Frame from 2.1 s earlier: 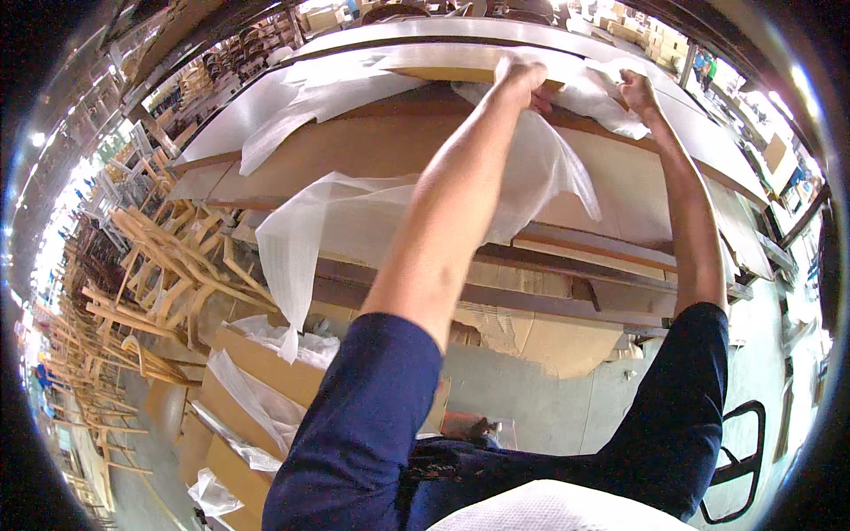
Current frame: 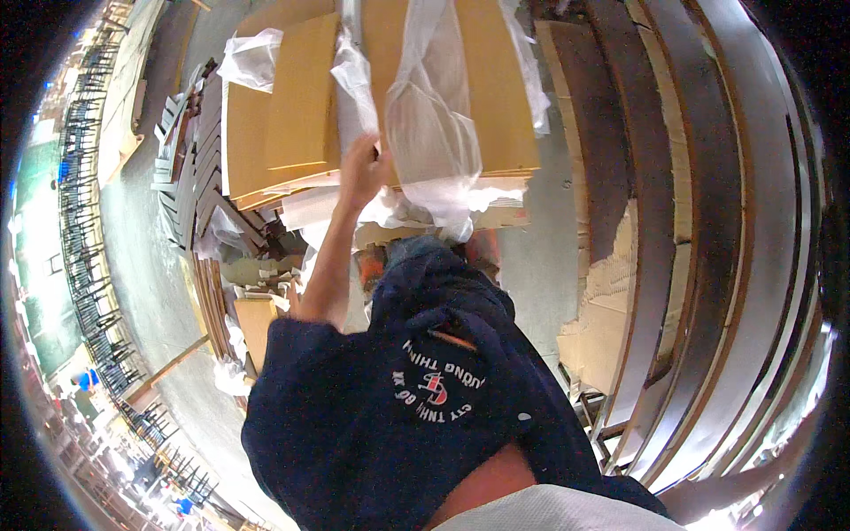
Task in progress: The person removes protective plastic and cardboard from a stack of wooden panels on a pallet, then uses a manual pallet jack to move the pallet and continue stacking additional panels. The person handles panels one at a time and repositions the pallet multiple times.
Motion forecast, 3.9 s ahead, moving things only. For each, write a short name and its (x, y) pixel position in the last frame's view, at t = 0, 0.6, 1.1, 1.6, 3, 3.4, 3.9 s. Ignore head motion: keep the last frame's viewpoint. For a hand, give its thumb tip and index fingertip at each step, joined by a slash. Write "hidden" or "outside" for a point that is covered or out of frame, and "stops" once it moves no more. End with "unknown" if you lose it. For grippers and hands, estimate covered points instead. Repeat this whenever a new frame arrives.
tan wooden panel: (303, 96) (295, 96) (298, 78) (195, 220) (690, 62) (772, 289) hidden
white foam wrapping sheet: (250, 60) (250, 60) (250, 60) (282, 56) (821, 286) (814, 309) (806, 229)
left hand: (393, 151)/(384, 135) (293, 140)/(277, 141) (307, 126)/(308, 134) (211, 277)/(216, 254) (530, 101)/(565, 79) (798, 259)/(798, 236) unknown
right hand: (782, 374)/(801, 334) (328, 137)/(352, 129) (340, 102)/(362, 101) (315, 69)/(331, 31) unknown

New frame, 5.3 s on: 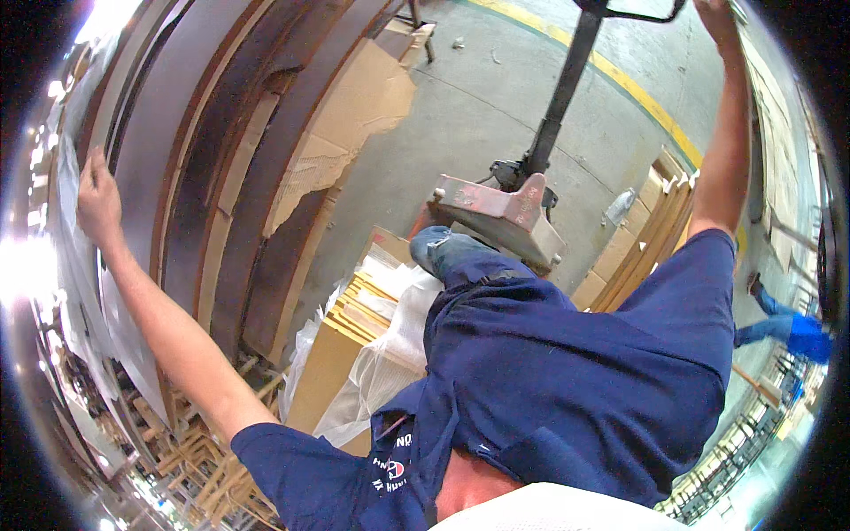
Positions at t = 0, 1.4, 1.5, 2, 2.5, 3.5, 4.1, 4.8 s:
red pallet jack with black handle: (534, 166) (658, 76) (651, 64) outside (618, 5) outside outside outside
pallet of stacked wooden panels with foam wrap: (361, 352) hidden hidden hidden (637, 69) (584, 46) (570, 7) outside
left hand: (102, 155)/(99, 152) outside outside outside outside outside outside outside

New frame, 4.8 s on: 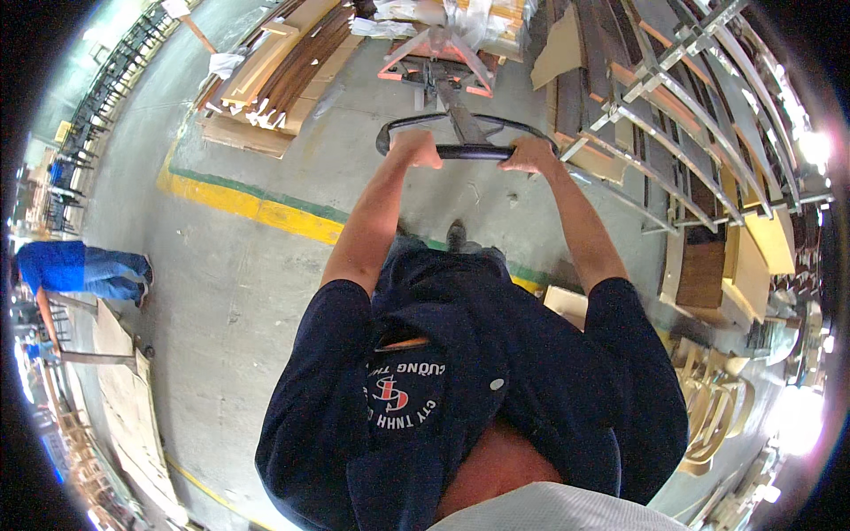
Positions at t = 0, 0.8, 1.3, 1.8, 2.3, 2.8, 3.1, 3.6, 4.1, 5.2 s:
red pallet jack with black handle: (445, 90) (453, 69) (436, 51) (424, 48) (429, 53) (463, 32) (452, 59) (459, 51) (470, 51) (478, 17)
pallet of stacked wooden panels with foam wrap: (465, 19) outside outside outside outside outside outside outside hidden hidden
left hand: (430, 163)/(421, 158) (464, 174)/(454, 166) (404, 187)/(399, 172) (392, 169)/(388, 157) (387, 157)/(386, 147) (428, 55)/(424, 46) (441, 213)/(436, 202) (454, 190)/(448, 178) (443, 135)/(437, 121) (459, 27)/(452, 18)
right hand: (502, 170)/(515, 158) (532, 174)/(540, 167) (483, 188)/(495, 178) (466, 177)/(479, 165) (463, 168)/(474, 159) (523, 83)/(527, 76) (507, 214)/(509, 206) (524, 182)/(521, 173) (544, 120)/(543, 108) (546, 36)/(543, 24)

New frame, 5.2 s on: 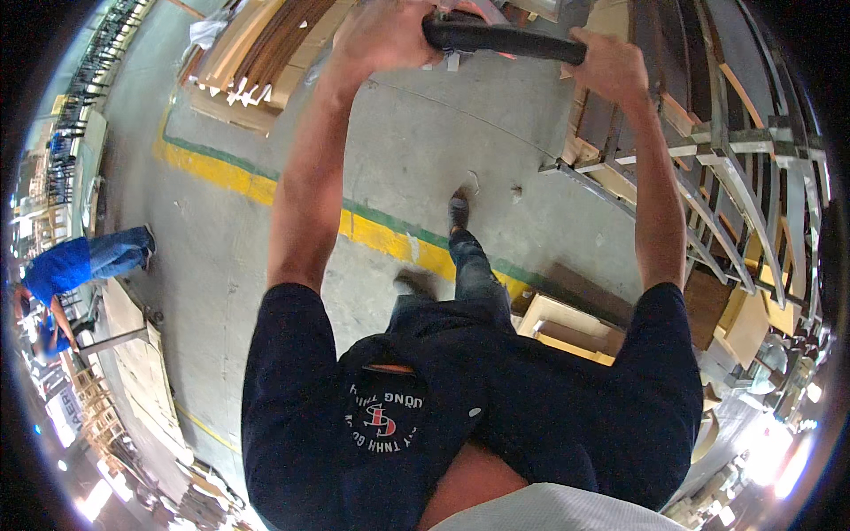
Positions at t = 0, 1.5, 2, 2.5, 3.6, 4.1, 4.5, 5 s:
red pallet jack with black handle: (467, 29) (552, 127) (531, 125) (487, 79) (454, 72) (536, 94) (559, 113) (558, 145)
pallet of stacked wooden panels with foam wrap: hidden (607, 29) (586, 22) outside outside (589, 37) (600, 37) (616, 49)
left hand: (431, 53)/(423, 33) (533, 261)/(527, 255) (507, 290)/(501, 280) (452, 289)/(462, 279) (361, 231)/(361, 224) (490, 208)/(487, 202) (510, 221)/(507, 214) (537, 273)/(532, 267)
right hand: (577, 66)/(576, 45) (606, 234)/(604, 223) (593, 268)/(593, 259) (544, 278)/(544, 275) (455, 245)/(458, 237) (578, 203)/(575, 193) (590, 209)/(586, 199) (612, 255)/(611, 248)

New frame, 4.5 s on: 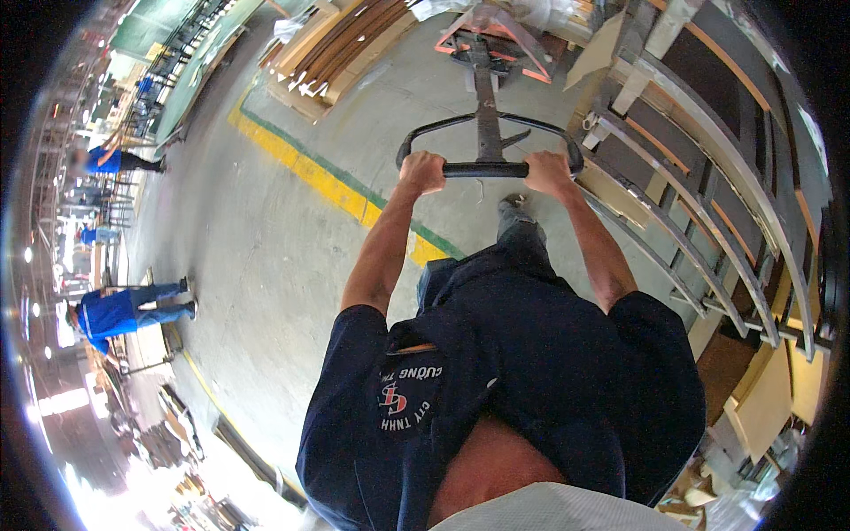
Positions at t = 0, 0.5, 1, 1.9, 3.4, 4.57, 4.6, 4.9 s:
red pallet jack with black handle: (483, 77) (465, 94) (427, 142) (282, 167) (210, 213) (112, 159) (112, 152) (124, 131)
pallet of stacked wooden panels with foam wrap: (531, 13) (510, 6) (446, 55) (263, 95) (184, 132) (106, 118) (105, 117) outside
left hand: (437, 175)/(439, 172) (449, 221)/(448, 218) (386, 265)/(386, 259) (265, 226)/(268, 222) (202, 267)/(205, 264) (108, 169)/(109, 158) (108, 162)/(109, 151) (123, 104)/(125, 105)
right hand: (531, 177)/(529, 169) (549, 223)/(550, 217) (480, 283)/(483, 275) (294, 274)/(301, 266) (216, 314)/(222, 313) (112, 220)/(121, 204) (112, 204)/(118, 190) (128, 118)/(135, 111)

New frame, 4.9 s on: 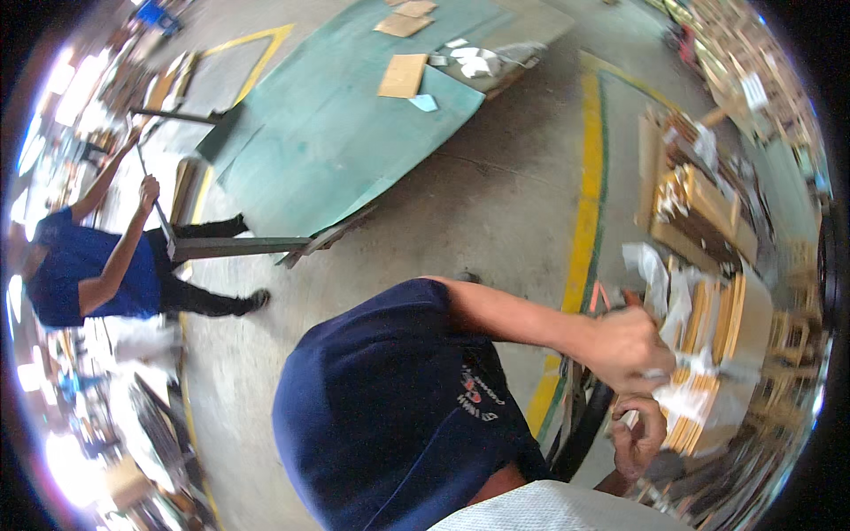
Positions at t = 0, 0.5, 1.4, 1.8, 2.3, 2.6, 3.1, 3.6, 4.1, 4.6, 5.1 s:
red pallet jack with black handle: (591, 385) (679, 232) (737, 191) (744, 175) (744, 179) (739, 185) (734, 191) (712, 234) (623, 298) (539, 379) (434, 434)
pallet of stacked wooden panels with foam wrap: (704, 352) (704, 352) (704, 352) (704, 352) (704, 352) (704, 352) (704, 352) (704, 352) (719, 234) (602, 414) (404, 489)
left hand: (652, 387)/(648, 371) (740, 221)/(732, 219) (767, 145)/(769, 159) (768, 134)/(768, 152) (769, 136)/(769, 153) (769, 139)/(769, 156) (770, 146)/(770, 163) (758, 188)/(756, 204) (702, 277)/(701, 282) (484, 381)/(489, 360) (395, 394)/(405, 387)
right hand: (614, 424)/(624, 408) (709, 238)/(715, 224) (744, 159)/(736, 160) (748, 164)/(738, 169) (748, 169)/(738, 172) (746, 177)/(736, 181) (745, 192)/(736, 196) (733, 231)/(724, 235) (667, 389)/(672, 382) (447, 447)/(466, 448) (390, 441)/(403, 443)

